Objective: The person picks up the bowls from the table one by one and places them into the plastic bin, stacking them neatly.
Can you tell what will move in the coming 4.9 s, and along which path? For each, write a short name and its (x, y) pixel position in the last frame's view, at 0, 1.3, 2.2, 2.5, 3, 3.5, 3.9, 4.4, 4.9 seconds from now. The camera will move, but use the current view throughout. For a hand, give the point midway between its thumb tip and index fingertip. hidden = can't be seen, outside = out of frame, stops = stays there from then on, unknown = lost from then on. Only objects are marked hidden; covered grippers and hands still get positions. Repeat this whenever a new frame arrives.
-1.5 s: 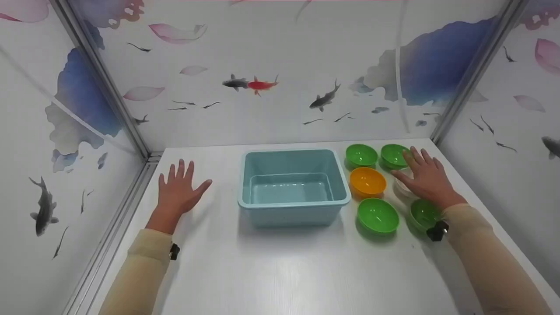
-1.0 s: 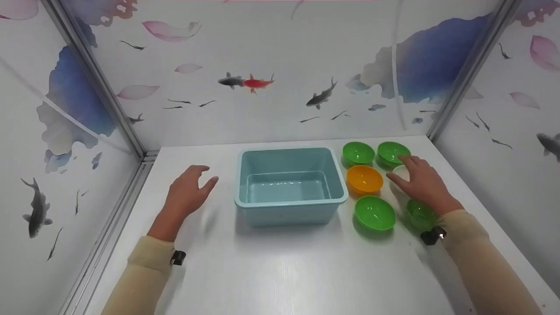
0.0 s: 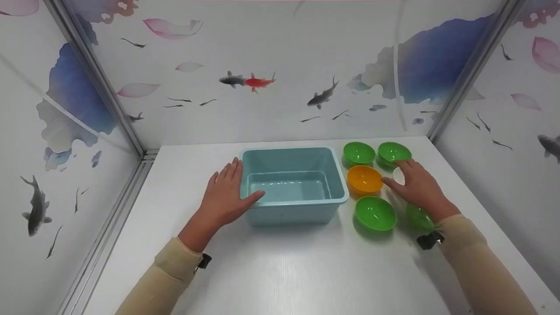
green plastic bowl: (376, 215) (376, 215) (376, 215) (376, 215) (371, 212) (371, 212) (371, 210) (372, 201) (371, 189)
right hand: (388, 171) (382, 187) (375, 206) (376, 207) (374, 210) (374, 211) (373, 209) (372, 201) (370, 190)

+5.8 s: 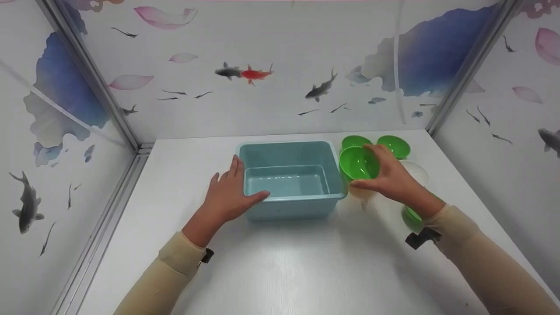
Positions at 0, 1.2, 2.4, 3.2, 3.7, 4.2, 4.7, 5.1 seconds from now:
green plastic bowl: (359, 164) (315, 146) (274, 142) (265, 147) (261, 155) (261, 166) (258, 172) (260, 177)
right hand: (359, 166) (317, 149) (276, 146) (268, 151) (264, 159) (263, 168) (259, 173) (263, 178)

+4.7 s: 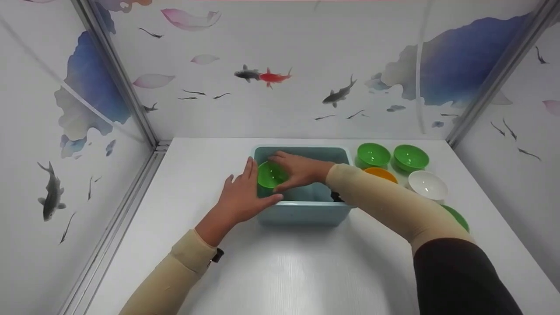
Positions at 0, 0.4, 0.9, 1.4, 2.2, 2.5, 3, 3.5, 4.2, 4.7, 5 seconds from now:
right hand: (273, 176) (277, 181) (279, 184) (278, 185) (278, 189) (278, 186) (295, 169) (326, 153) (400, 170) (435, 187) (447, 196)

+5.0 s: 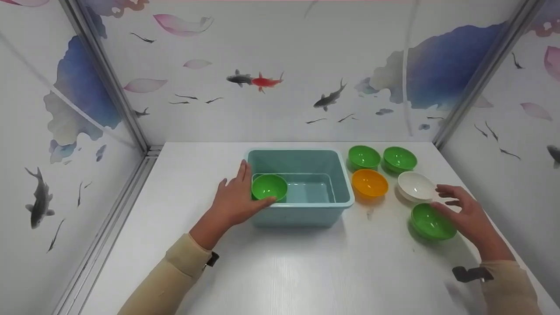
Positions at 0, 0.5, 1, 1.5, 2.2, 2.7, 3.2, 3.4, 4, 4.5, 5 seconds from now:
green plastic bowl: (433, 221) (433, 221) (430, 220) (434, 220) (433, 219) (436, 206) (428, 189) (424, 186) (403, 171) (374, 161) (353, 156)
right hand: (435, 195) (437, 206) (433, 218) (433, 220) (431, 218) (430, 204) (418, 190) (414, 186) (390, 172) (371, 162) (350, 157)

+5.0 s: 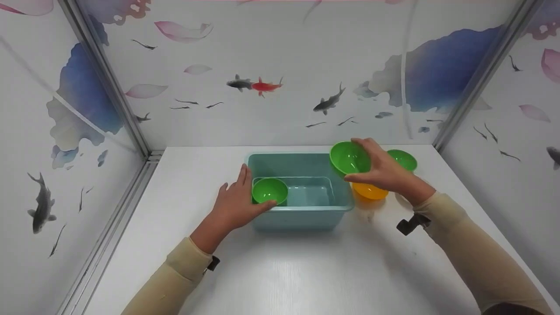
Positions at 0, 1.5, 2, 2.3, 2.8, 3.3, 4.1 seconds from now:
green plastic bowl: (350, 159) (299, 155) (286, 153) (282, 152) (276, 156) (273, 167) (267, 181)
right hand: (350, 161) (302, 158) (290, 157) (286, 156) (280, 160) (276, 170) (269, 183)

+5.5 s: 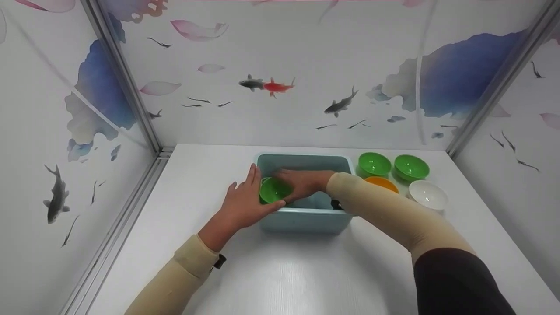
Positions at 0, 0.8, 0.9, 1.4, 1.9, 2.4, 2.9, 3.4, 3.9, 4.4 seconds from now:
right hand: (277, 191) (280, 193) (280, 193) (283, 189) (289, 183) (304, 160) (348, 163) (395, 174) (421, 184) (430, 185)

